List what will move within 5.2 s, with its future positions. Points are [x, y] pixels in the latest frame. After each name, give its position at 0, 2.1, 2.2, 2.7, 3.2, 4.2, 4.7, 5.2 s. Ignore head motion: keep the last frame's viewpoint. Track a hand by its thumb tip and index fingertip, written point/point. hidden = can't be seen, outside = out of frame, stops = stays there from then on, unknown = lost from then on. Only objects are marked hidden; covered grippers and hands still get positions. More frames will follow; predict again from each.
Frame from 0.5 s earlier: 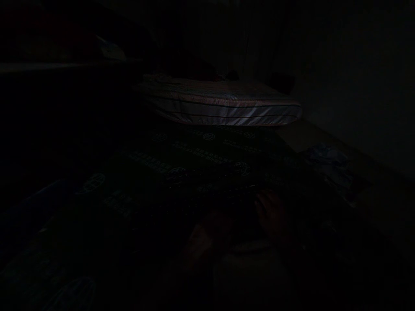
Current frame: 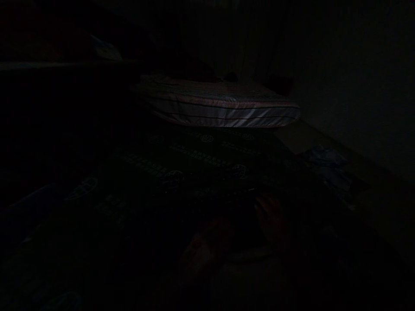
black computer keyboard: [195, 228] [194, 218] [192, 219] [193, 225] [193, 231] [197, 232] [195, 233] [195, 235]
right hand: [257, 207]/[255, 199] [240, 158]/[238, 158] [239, 166]/[236, 166] [244, 244]/[235, 233] [240, 263]/[231, 247] [236, 259]/[228, 252] [236, 261]/[226, 250] [233, 261]/[224, 246]

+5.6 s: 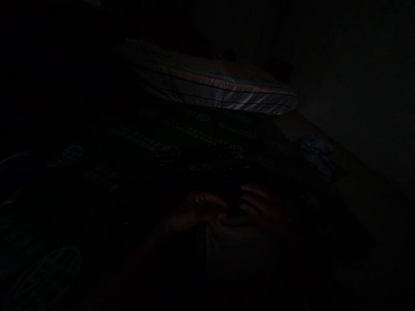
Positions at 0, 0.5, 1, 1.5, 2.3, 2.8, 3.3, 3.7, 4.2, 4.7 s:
right hand: [245, 204]/[239, 199] [245, 180]/[242, 179] [243, 181]/[242, 180] [242, 181]/[242, 179] [241, 182]/[241, 180] [240, 189]/[239, 181] stops

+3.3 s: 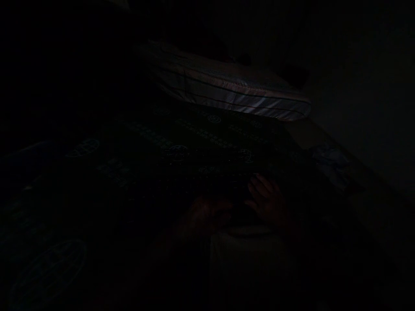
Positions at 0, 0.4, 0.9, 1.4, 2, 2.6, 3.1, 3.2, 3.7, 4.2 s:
right hand: [246, 200]/[247, 187] [245, 200]/[246, 187] [245, 198]/[247, 187] [246, 198]/[248, 189] [267, 188]/[265, 178] [268, 186]/[266, 179] stops

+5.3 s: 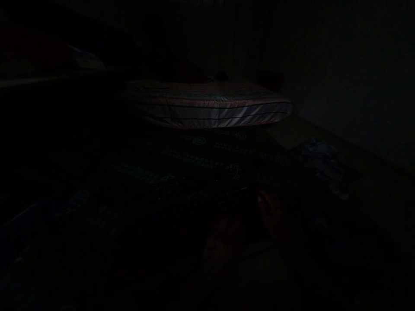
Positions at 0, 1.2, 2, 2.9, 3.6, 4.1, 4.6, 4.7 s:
right hand: [260, 200]/[258, 192] [258, 196]/[255, 190] [255, 197]/[253, 189] [235, 223]/[229, 214] [235, 214]/[231, 210] [237, 212]/[234, 211] [241, 213]/[236, 214] [240, 212]/[236, 215]

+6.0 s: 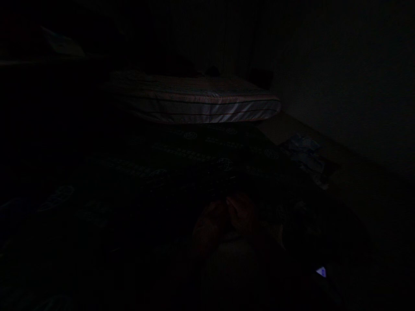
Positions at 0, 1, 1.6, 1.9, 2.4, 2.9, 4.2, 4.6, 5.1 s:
left hand: [225, 218]/[233, 211] [230, 226]/[232, 214] [230, 228]/[231, 215] [231, 226]/[231, 214] [233, 224]/[232, 212] [226, 212]/[228, 209] [226, 212]/[228, 211] [226, 214]/[229, 212] [228, 219]/[230, 216]
right hand: [231, 202]/[225, 203] [237, 154]/[235, 153] [231, 155]/[229, 154] [229, 151]/[227, 150] [238, 189]/[232, 189] [233, 213]/[227, 213] [230, 214]/[226, 212] [234, 209]/[229, 206] [242, 196]/[238, 194]

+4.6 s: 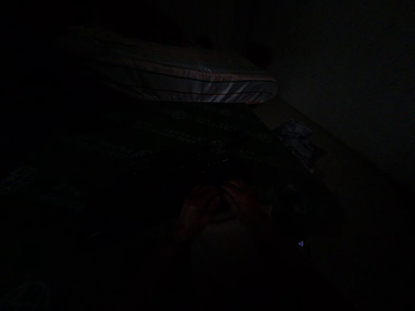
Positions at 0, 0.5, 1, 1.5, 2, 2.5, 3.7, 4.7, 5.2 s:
right hand: [225, 193]/[219, 190] [232, 180]/[229, 178] [227, 176]/[223, 174] [225, 176]/[222, 173] [225, 176]/[222, 173] [225, 177]/[222, 173] [225, 175]/[222, 174] [223, 180]/[220, 175] [225, 177]/[221, 175]

